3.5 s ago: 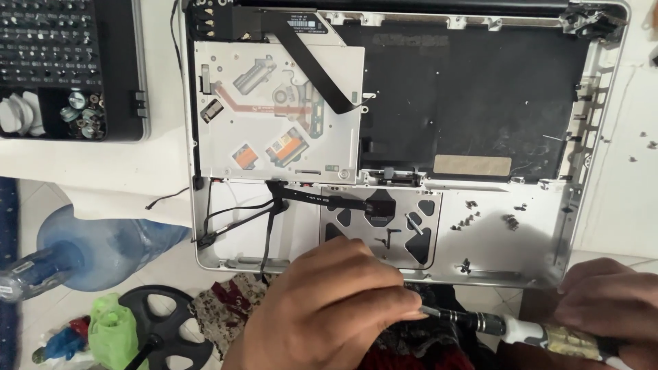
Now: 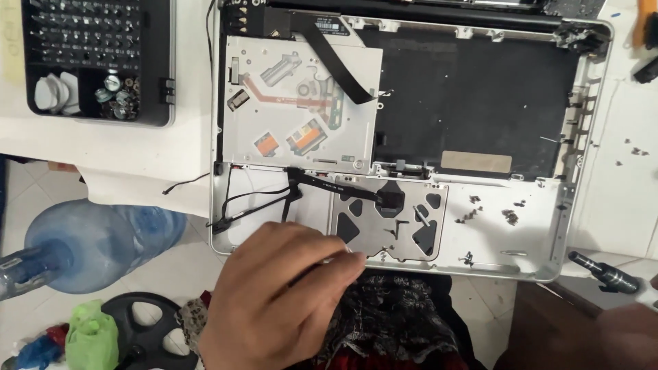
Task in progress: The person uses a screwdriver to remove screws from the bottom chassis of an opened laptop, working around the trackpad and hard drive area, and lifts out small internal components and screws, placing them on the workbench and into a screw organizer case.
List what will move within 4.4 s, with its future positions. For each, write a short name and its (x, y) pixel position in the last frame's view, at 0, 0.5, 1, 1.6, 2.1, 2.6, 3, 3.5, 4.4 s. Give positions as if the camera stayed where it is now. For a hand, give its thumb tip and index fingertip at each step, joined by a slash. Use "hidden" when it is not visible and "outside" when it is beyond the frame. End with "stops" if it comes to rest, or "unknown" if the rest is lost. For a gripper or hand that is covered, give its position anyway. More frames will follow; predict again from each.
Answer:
precision screwdriver: hidden hidden (603, 292) (563, 305) (558, 299) (565, 274) (570, 282) (536, 275) (491, 305)
silver screwdriver bit: (421, 216) hidden hidden hidden hidden (459, 250) (446, 246) (434, 242) (402, 272)
left hand: (350, 270)/(359, 258) (419, 235)/(427, 235) (419, 213)/(422, 230) (443, 265)/(484, 262) (419, 253)/(471, 265) (441, 245)/(483, 216) (465, 284)/(487, 242) (370, 238)/(378, 238) (354, 242)/(367, 251)

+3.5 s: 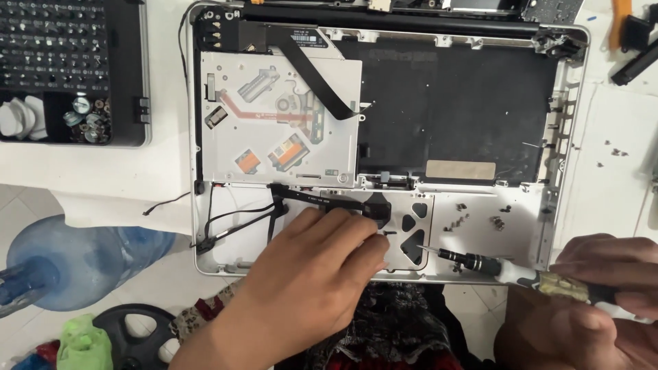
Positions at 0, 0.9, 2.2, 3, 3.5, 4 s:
precision screwdriver: (529, 277) (487, 307) (506, 301) (501, 293) (502, 296) (493, 302)
silver screwdriver bit: (429, 249) (397, 278) (404, 265) (402, 247) (402, 251) (406, 259)
left hand: (365, 252)/(372, 251) (349, 255)/(362, 264) (360, 269)/(331, 250) (381, 266)/(376, 239) (380, 270)/(386, 247) (400, 289)/(413, 278)
right hand: (555, 288)/(582, 305) (517, 339)/(523, 332) (546, 321)/(539, 291) (534, 330)/(534, 289) (543, 342)/(536, 292) (548, 322)/(533, 296)

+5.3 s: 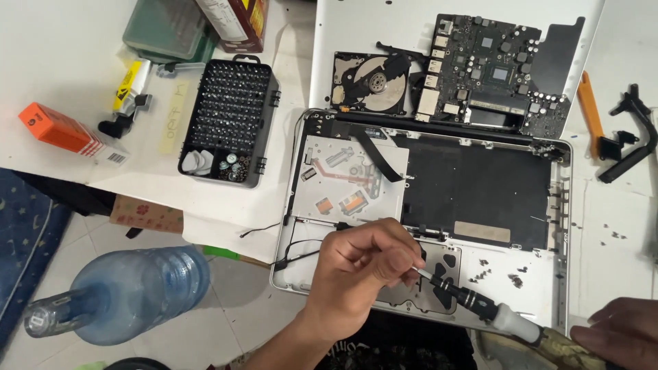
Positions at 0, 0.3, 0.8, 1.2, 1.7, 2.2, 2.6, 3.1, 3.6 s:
precision screwdriver: hidden (520, 330) (525, 331) (530, 326) (545, 299) (511, 227) (390, 186) (375, 190) (413, 192)
silver screwdriver bit: hidden (426, 273) (429, 282) (432, 293) (438, 266) (388, 241) (339, 215) (329, 221) hidden
left hand: (410, 256)/(414, 267) (415, 260)/(416, 271) (427, 293)/(416, 283) (425, 297)/(413, 277) (357, 274)/(348, 235) (310, 242)/(280, 187) (273, 229)/(265, 186) (281, 207)/(271, 184) (279, 206)/(269, 183)

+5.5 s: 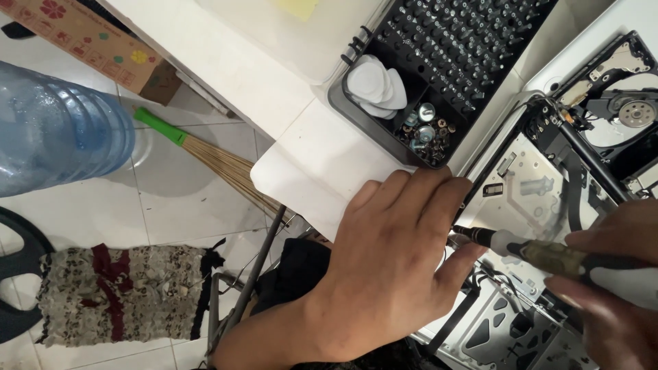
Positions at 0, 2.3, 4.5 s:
precision screwdriver: (535, 253) (549, 241) (551, 231)
left hand: (480, 246)/(466, 186) (490, 243)/(475, 182) (483, 255)/(480, 186)
right hand: (549, 271)/(573, 232) (587, 264)/(595, 213) (577, 242)/(577, 204)

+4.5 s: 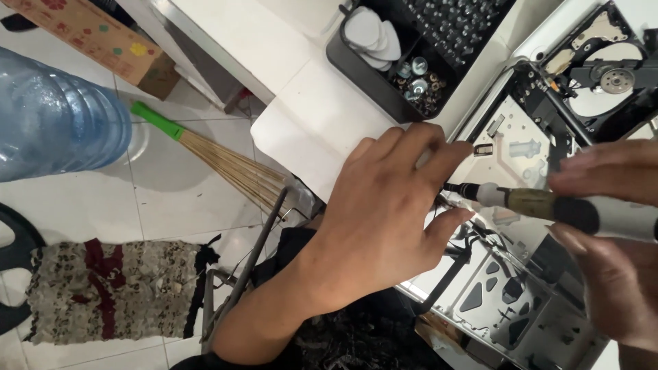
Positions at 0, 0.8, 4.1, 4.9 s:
right hand: (559, 209)/(559, 176) (556, 201)/(589, 172) unknown

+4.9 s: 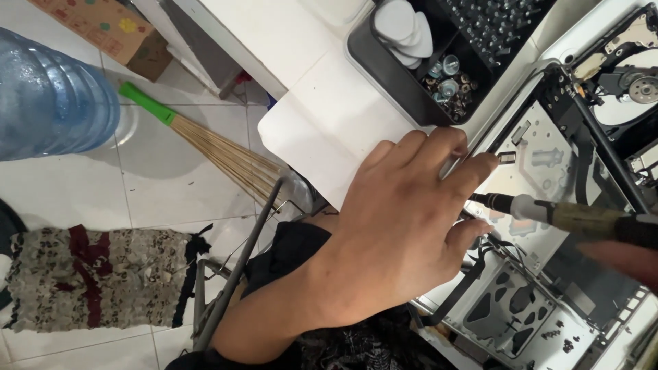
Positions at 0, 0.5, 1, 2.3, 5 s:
left hand: (485, 227)/(487, 162) (486, 226)/(486, 160) (486, 223)/(490, 159) (485, 223)/(486, 159) (572, 313)/(580, 286)

